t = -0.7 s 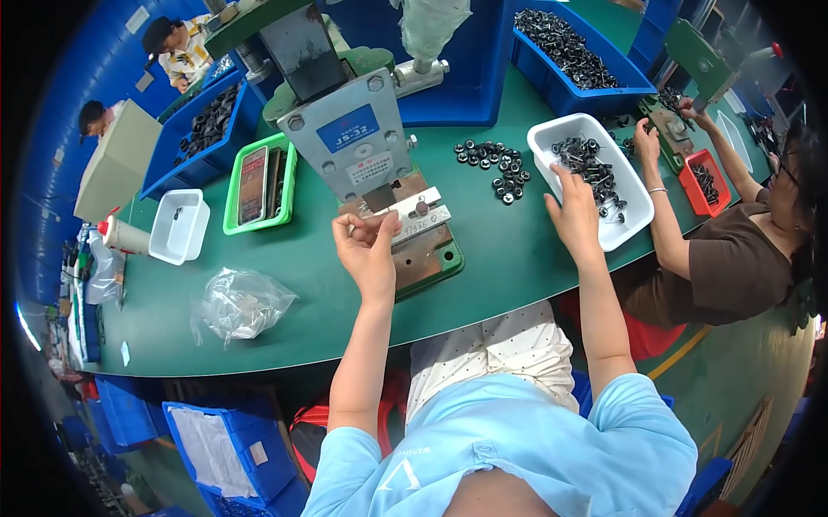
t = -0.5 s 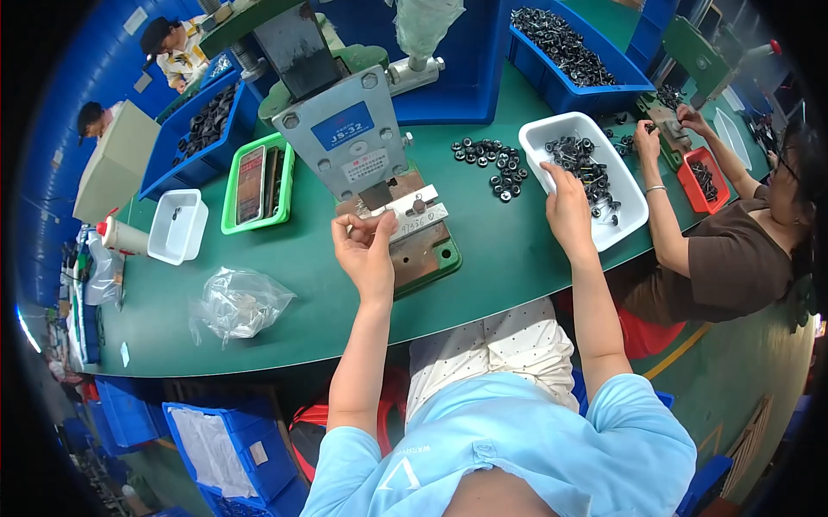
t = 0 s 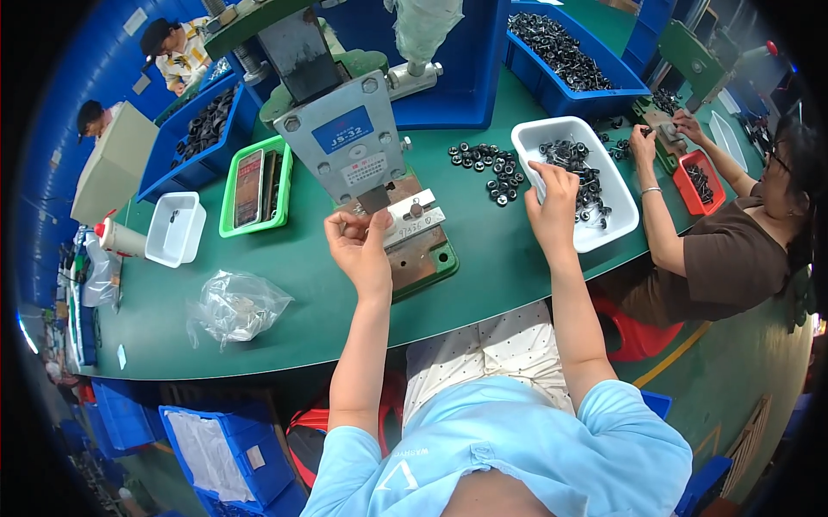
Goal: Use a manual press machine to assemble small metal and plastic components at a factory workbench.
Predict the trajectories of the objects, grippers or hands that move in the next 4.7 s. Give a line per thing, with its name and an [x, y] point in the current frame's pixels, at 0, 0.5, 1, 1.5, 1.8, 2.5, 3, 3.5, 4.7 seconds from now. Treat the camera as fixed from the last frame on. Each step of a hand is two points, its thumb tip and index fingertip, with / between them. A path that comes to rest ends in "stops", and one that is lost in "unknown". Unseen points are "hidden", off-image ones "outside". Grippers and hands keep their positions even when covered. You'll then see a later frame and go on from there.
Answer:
white plastic tray of black parts: [576, 182] [540, 191] stops
plastic-wrapped press lever: [426, 19] [426, 19] [426, 19] [410, 36] [445, 112] [446, 153] [423, 23] stops
left hand: [381, 210]/[356, 218] [382, 220]/[347, 212] [373, 225]/[371, 213] [389, 224]/[372, 213] [389, 222]/[368, 207] [348, 199]/[351, 191] [325, 246]/[327, 236] [387, 213]/[390, 211] [361, 246]/[353, 235]
right hand: [538, 191]/[532, 165] [493, 187]/[495, 179] [418, 226]/[396, 216] unknown

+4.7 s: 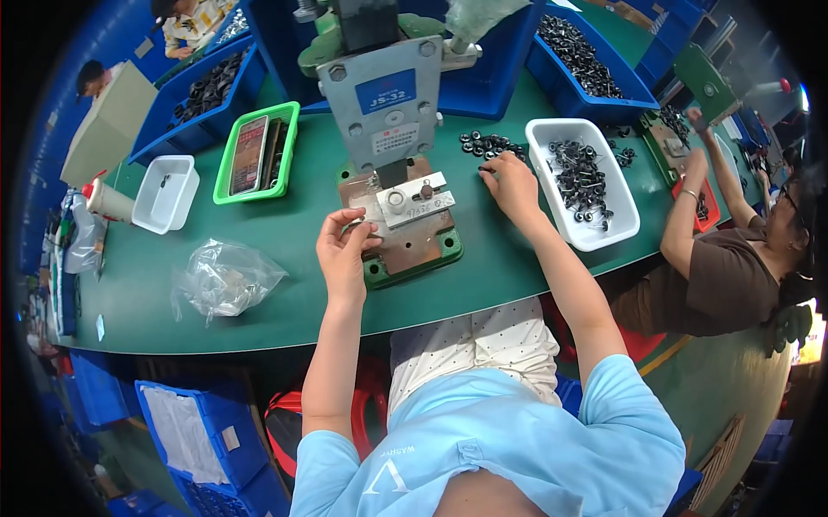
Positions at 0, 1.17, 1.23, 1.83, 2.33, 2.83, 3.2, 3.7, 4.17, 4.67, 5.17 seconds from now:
plastic-wrapped press lever: [483, 13] [545, 7] [554, 57] [536, 145] outside [483, 11] [483, 11] [483, 11] [483, 11] outside outside
small black round component: [486, 169] [396, 198] [396, 198] [396, 198] [396, 198] hidden hidden hidden hidden hidden hidden
small black round component: hidden hidden hidden hidden hidden hidden hidden [449, 186] [422, 191] [393, 196] [395, 197]
left hand: [366, 223]/[358, 211] [384, 206]/[376, 193] [369, 205]/[365, 191] [363, 171]/[370, 171] [333, 208]/[336, 201] [398, 206]/[395, 202] [392, 191]/[363, 188] [372, 212]/[351, 200] [400, 205]/[393, 193] [399, 202]/[385, 189] [396, 205]/[383, 192]

